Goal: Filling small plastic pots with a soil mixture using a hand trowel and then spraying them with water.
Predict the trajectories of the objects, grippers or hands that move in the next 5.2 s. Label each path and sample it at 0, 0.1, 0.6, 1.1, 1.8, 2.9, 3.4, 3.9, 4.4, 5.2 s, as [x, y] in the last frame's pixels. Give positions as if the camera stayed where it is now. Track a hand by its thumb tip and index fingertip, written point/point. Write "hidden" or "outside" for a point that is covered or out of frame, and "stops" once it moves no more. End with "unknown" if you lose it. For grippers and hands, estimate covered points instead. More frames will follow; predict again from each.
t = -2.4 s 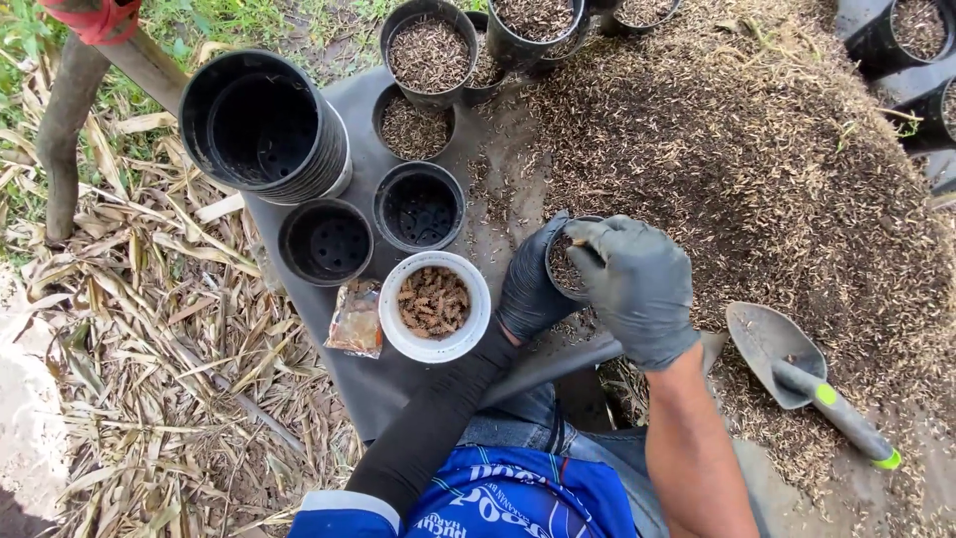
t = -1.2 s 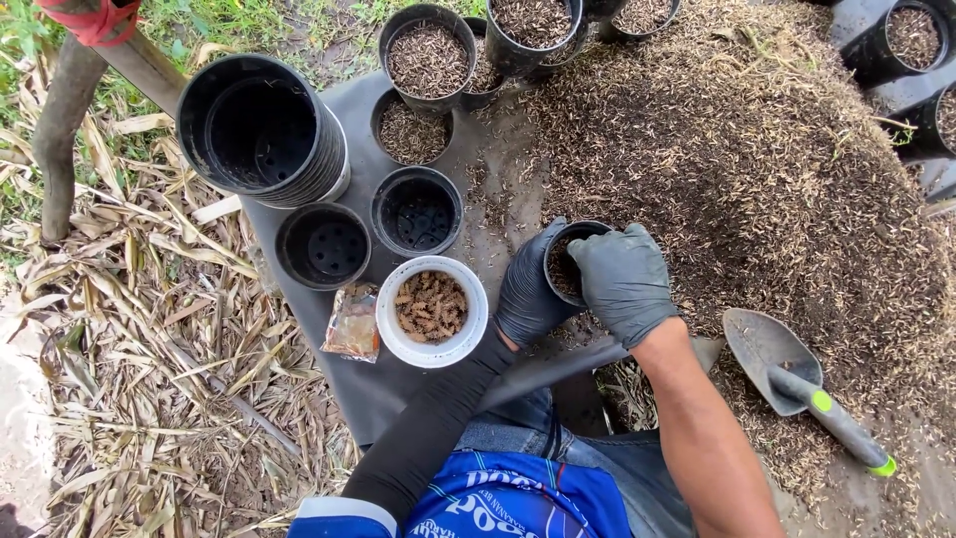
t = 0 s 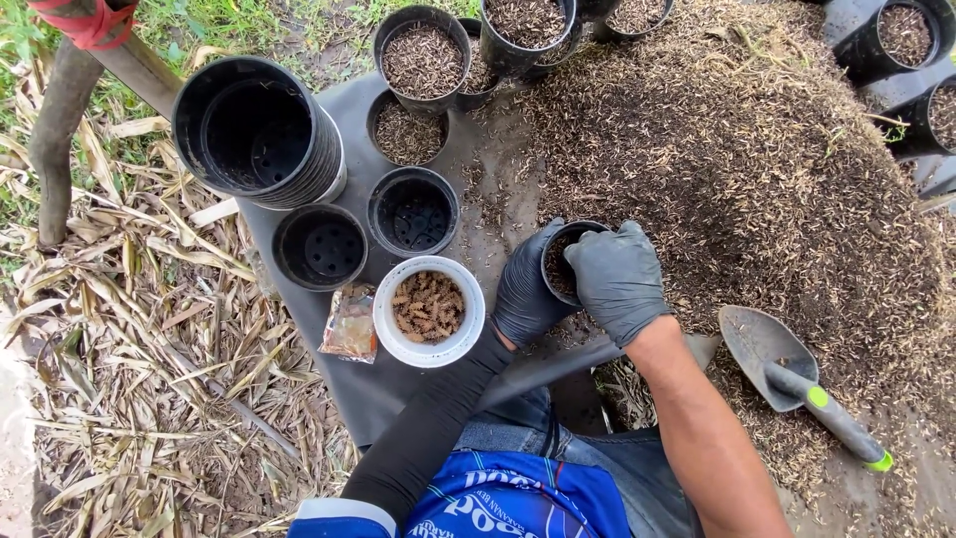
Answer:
small black plastic pot: [568, 265] [569, 263] [566, 257] [533, 242] [516, 231] [584, 272] [580, 272] stops
hand trowel with grey and green handle: [799, 386] [799, 386] [795, 386] [734, 375] [610, 318] [734, 311] [693, 312] [711, 314] [698, 319] [725, 327]
left hand: [593, 276]/[581, 242] [592, 277]/[582, 243] [592, 287]/[546, 220] [566, 260]/[499, 214] [551, 255]/[503, 209] [599, 307]/[563, 229] [604, 306]/[574, 224] [604, 301]/[570, 226] [607, 298]/[583, 229] [601, 296]/[561, 222]
right hand: [585, 258]/[580, 273] [584, 260]/[581, 274] [812, 371]/[802, 341] [764, 387]/[764, 362] [618, 340]/[620, 306] [742, 323]/[755, 288] [728, 336]/[699, 290] [763, 335]/[726, 296] [754, 342]/[715, 298] [775, 351]/[736, 305]

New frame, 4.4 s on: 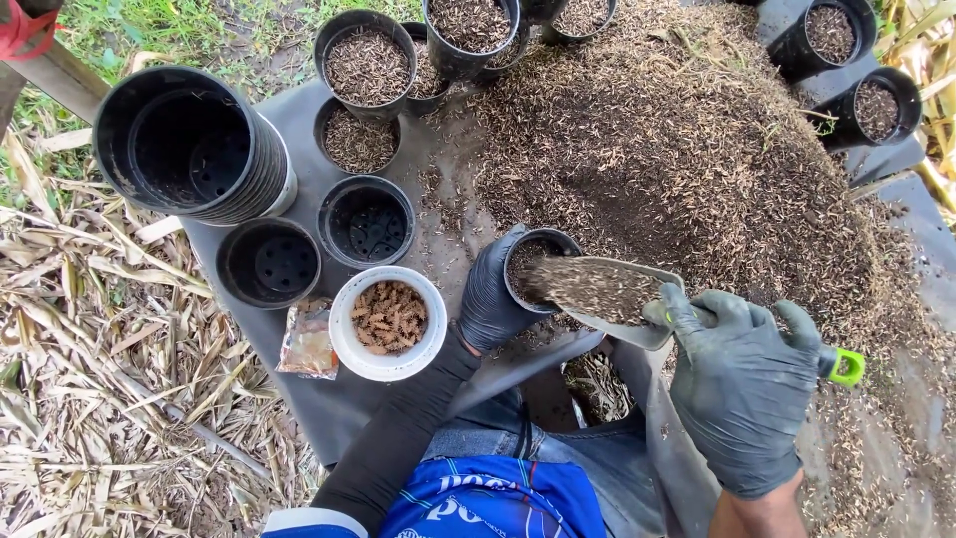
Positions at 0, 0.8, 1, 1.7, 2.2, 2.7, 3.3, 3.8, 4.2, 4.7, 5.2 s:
small black plastic pot: [539, 271] [538, 268] [540, 268] [537, 265] [496, 249] [525, 262] [534, 270] [538, 270] [539, 270] [533, 265] [524, 261]
hand trowel with grey and green handle: [654, 314] [679, 321] [674, 305] [652, 294] [649, 336] [642, 306] [654, 311] [676, 296] [689, 311] [676, 293] [644, 316]
left hand: [568, 297]/[541, 230] [563, 296]/[520, 224] [568, 298]/[533, 229] [574, 290]/[559, 237] [540, 279]/[483, 216] [550, 287]/[497, 227] [564, 295]/[543, 236] [566, 295]/[527, 224] [567, 296]/[526, 225] [554, 300]/[503, 228] [554, 289]/[506, 226]
right hand: [708, 332]/[670, 292] [727, 340]/[689, 297] [713, 321]/[673, 283] [673, 311]/[661, 290] [663, 344]/[681, 348] [647, 324]/[677, 324] [687, 334]/[671, 286] [718, 317]/[687, 282] [729, 328]/[695, 295] [706, 294]/[719, 284] [656, 322]/[694, 349]

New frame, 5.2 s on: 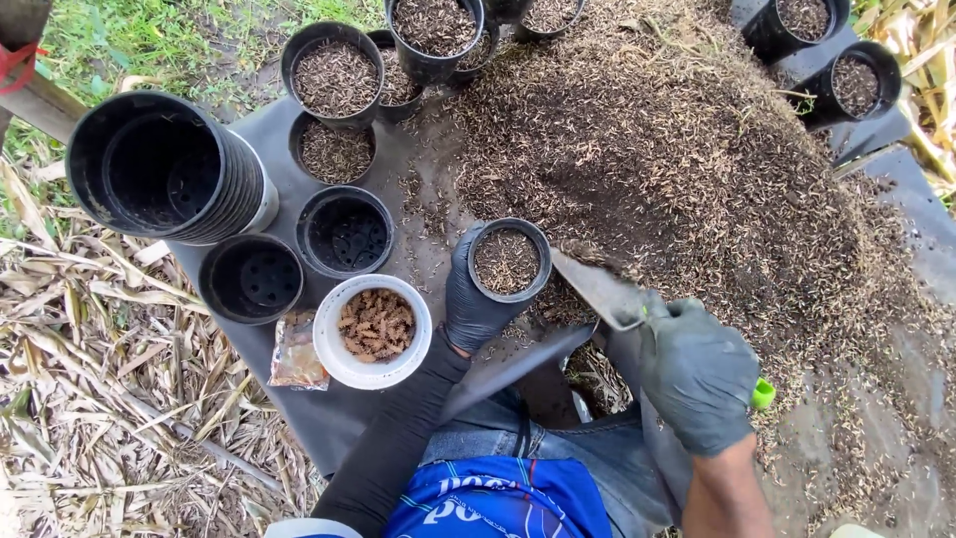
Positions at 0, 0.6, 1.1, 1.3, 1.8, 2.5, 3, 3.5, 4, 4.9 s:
hand trowel with grey and green handle: [630, 309] [662, 296] [648, 287] [652, 289] [636, 293] [696, 342] [698, 358] stops
white spray bottle with red nozzle: hidden hidden hidden outside outside outside outside outside [864, 423] [838, 341]
left hand: [540, 287]/[487, 228] [541, 288]/[484, 223] [545, 278]/[512, 225] [550, 280]/[507, 219] [546, 287]/[507, 223] [546, 290]/[486, 227] [542, 280]/[488, 223] [537, 297]/[492, 223] [543, 285]/[482, 225] [542, 286]/[491, 226]
right hand: [642, 315]/[682, 340] [679, 312]/[681, 269] [682, 304]/[655, 262] [687, 310]/[677, 285] [614, 310]/[647, 286] [710, 368]/[711, 329] [798, 453]/[820, 440] outside [892, 391]/[933, 369] [865, 299]/outside

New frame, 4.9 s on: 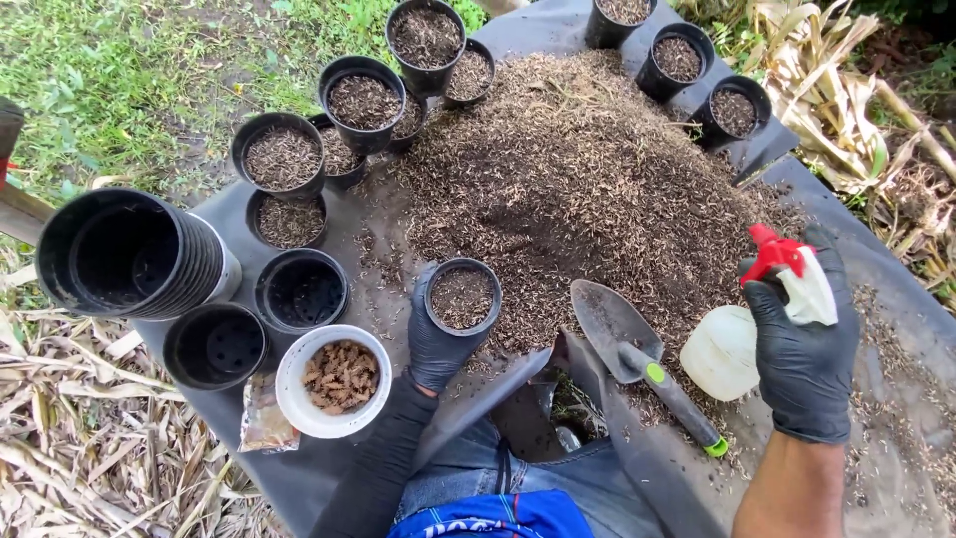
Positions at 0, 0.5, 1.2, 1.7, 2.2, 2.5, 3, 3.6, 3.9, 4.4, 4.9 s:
white spray bottle with red nozzle: [751, 327] [729, 305] [734, 233] [692, 222] [653, 224] [650, 228] [645, 232] [631, 271] [640, 316] [635, 323] [628, 325]
left hand: [493, 317]/[436, 268] [495, 318]/[429, 269] [493, 317]/[428, 267] [492, 316]/[427, 268] [491, 316]/[428, 267] [490, 315]/[427, 266] [491, 316]/[425, 266] [527, 340]/[524, 319] [596, 210]/[607, 206] [597, 216]/[644, 193] [583, 216]/[624, 205]
right hand: [753, 285]/[813, 229] [734, 239]/[763, 219] [785, 141]/[777, 107] [712, 93]/[746, 80] [637, 121]/[698, 15] [618, 121]/[685, 16] [632, 142]/[700, 34] [597, 211]/[650, 100] [604, 243]/[637, 166] [613, 270]/[663, 156] [599, 266]/[643, 170]

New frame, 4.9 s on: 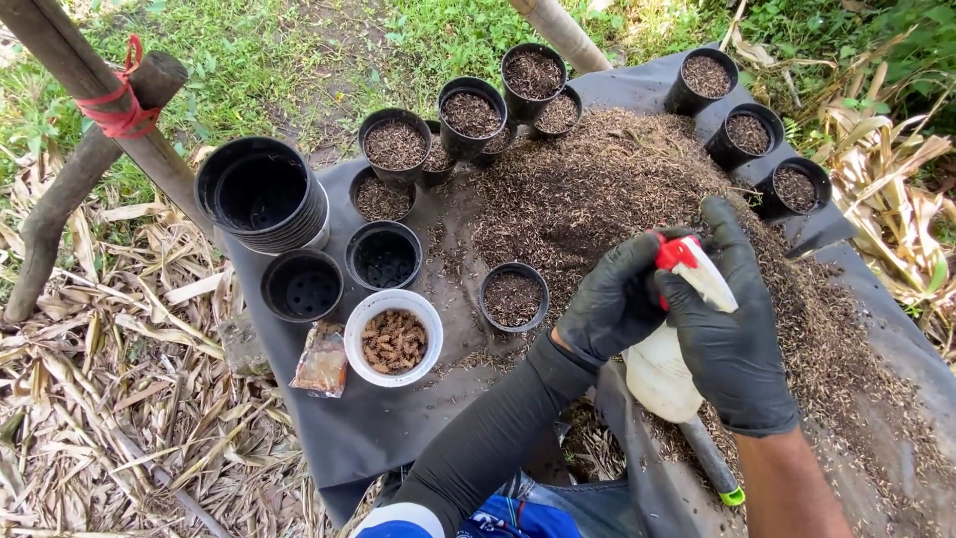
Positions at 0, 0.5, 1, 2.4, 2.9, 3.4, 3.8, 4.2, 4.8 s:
white spray bottle with red nozzle: [672, 341] [674, 351] [668, 351] [654, 347] [697, 358] [718, 356] [731, 353] [730, 352] [753, 342]
left hand: [650, 235]/[688, 233] [668, 245]/[703, 246] [659, 244]/[703, 236] [613, 236]/[646, 238] [682, 224]/[712, 240] [720, 208]/[769, 220] [736, 206]/[778, 218] [744, 205]/[793, 216] [698, 202]/[728, 210]
right hand: [659, 275]/[711, 203] [676, 279]/[710, 218] [663, 289]/[713, 212] [622, 285]/[675, 189] [680, 267]/[738, 189] [716, 255]/[778, 185] [730, 248]/[806, 185] [735, 247]/[803, 188] [766, 241]/[825, 194]

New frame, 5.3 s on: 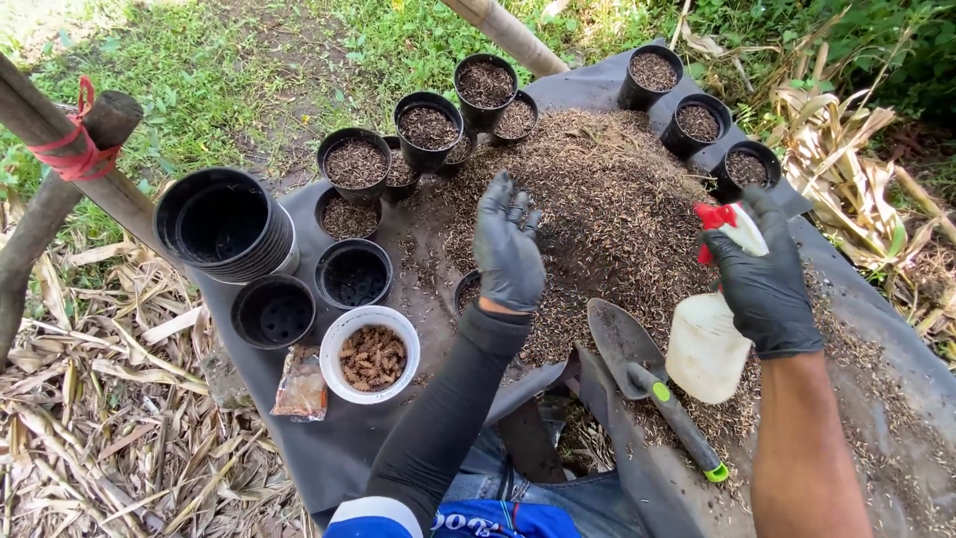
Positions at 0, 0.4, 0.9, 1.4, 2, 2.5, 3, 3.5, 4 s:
white spray bottle with red nozzle: [715, 317] [681, 327] [717, 322] [755, 294] [734, 270] [767, 266] [777, 268] [777, 269] [752, 254]
left hand: [492, 188]/[502, 170] [450, 226]/[454, 208] [472, 260]/[469, 233] [470, 271]/[469, 251] [456, 284]/[459, 263] [436, 295]/[450, 273] [440, 298]/[452, 274] stops
right hand: [709, 230]/[730, 196] [646, 246]/[686, 180] [674, 235]/[704, 192] [754, 200]/[791, 165] [716, 165]/[785, 118] [785, 175]/[843, 134] [799, 171]/[852, 142] [805, 178]/[855, 145] [777, 158]/[839, 116]

